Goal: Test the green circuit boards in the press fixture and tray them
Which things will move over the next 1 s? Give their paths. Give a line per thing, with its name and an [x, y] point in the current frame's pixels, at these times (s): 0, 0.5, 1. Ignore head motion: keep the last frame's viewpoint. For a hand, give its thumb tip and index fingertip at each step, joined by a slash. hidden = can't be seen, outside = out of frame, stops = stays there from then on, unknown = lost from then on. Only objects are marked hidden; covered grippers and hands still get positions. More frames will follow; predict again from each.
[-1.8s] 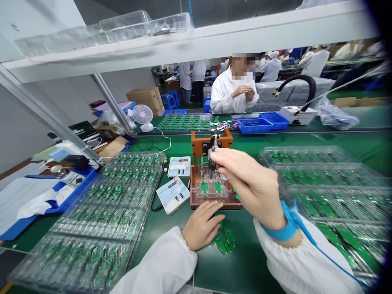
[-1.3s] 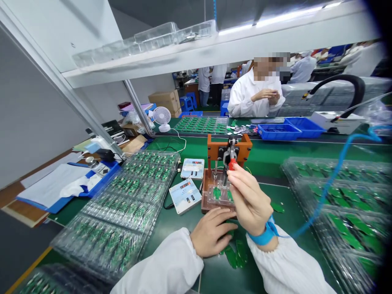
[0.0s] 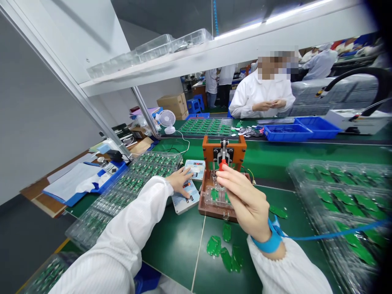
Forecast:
left hand: [189, 201]/[195, 173] [187, 202]/[193, 174] [168, 183]/[169, 173]

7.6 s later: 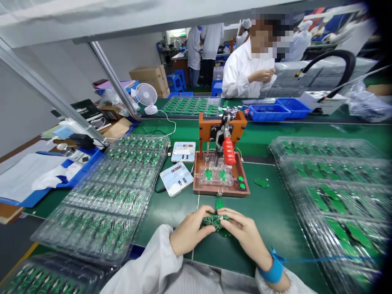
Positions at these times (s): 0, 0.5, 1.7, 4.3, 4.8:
green oval circuit board: [222, 175] [222, 175] [222, 175] [377, 199] [343, 192]
bunch of green circuit boards: [215, 221] [224, 212] [222, 222] stops
left hand: [213, 229]/[216, 215] [204, 213]/[208, 207] [206, 199]/[196, 212] unknown
right hand: [220, 221]/[216, 216] [237, 213]/[233, 207] [238, 179]/[235, 165] [375, 187]/[372, 187] [345, 181]/[348, 180]

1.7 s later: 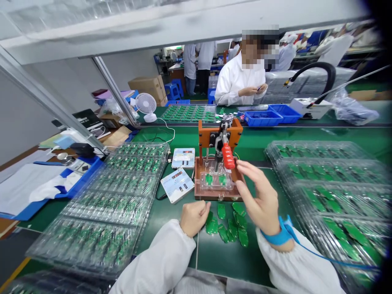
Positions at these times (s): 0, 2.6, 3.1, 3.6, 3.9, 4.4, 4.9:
green oval circuit board: [222, 180] [369, 198] [338, 192] hidden hidden hidden hidden
green oval circuit board: hidden hidden hidden [205, 217] [205, 217] [203, 218] [208, 181]
green oval circuit board: hidden hidden hidden hidden [240, 207] [242, 210] [232, 182]
right hand: [238, 183]/[235, 169] [365, 186]/[363, 186] [338, 181]/[341, 180] [263, 235]/[255, 231] [244, 210]/[241, 206] [245, 210]/[243, 207] [233, 178]/[230, 174]

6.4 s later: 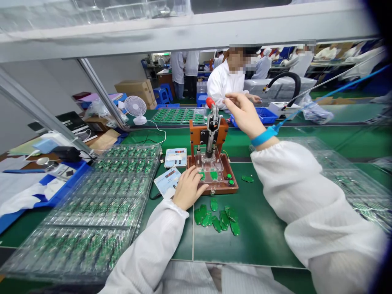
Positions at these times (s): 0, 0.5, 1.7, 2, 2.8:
red-handled press lever: [210, 103] [216, 94] [216, 148] stops
left hand: [206, 185]/[203, 177] [187, 180]/[186, 170] [178, 172]/[180, 165] [178, 187]/[178, 163] [174, 190]/[174, 163]
right hand: [222, 100]/[222, 99] [218, 85]/[207, 81] [219, 161]/[214, 151] stops

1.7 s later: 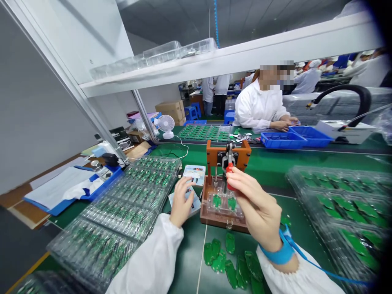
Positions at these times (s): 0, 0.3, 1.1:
left hand: [192, 191]/[196, 184] [191, 207]/[195, 180] [186, 210]/[192, 180]

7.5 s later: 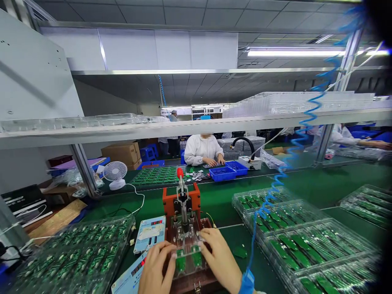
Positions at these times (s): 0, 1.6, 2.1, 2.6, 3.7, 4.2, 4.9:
green oval circuit board: [196, 256] [353, 277] outside hidden hidden hidden hidden
green oval circuit board: hidden hidden hidden hidden [181, 288] [181, 266] [178, 264]
green oval circuit board: hidden hidden hidden hidden [209, 280] [197, 261] [193, 259]
right hand: [201, 242]/[195, 237] [342, 261]/[346, 267] [342, 275]/[337, 268] [318, 289]/[317, 290] [211, 291]/[208, 277] [197, 267]/[193, 256] [189, 177]/[186, 171]

